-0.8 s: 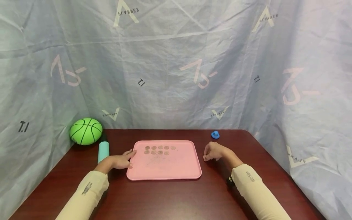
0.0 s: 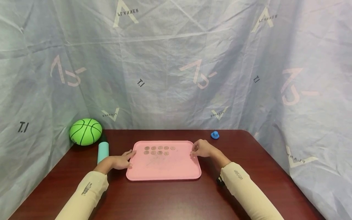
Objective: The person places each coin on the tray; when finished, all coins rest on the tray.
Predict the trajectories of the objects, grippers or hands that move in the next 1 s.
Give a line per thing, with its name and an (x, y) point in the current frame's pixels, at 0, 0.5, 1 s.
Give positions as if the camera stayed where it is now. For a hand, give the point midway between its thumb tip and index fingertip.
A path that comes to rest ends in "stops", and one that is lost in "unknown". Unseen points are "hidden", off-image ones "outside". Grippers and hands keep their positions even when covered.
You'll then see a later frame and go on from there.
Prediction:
small metal coin: (192, 155) (183, 154) hidden
right hand: (193, 154) (185, 154) unknown

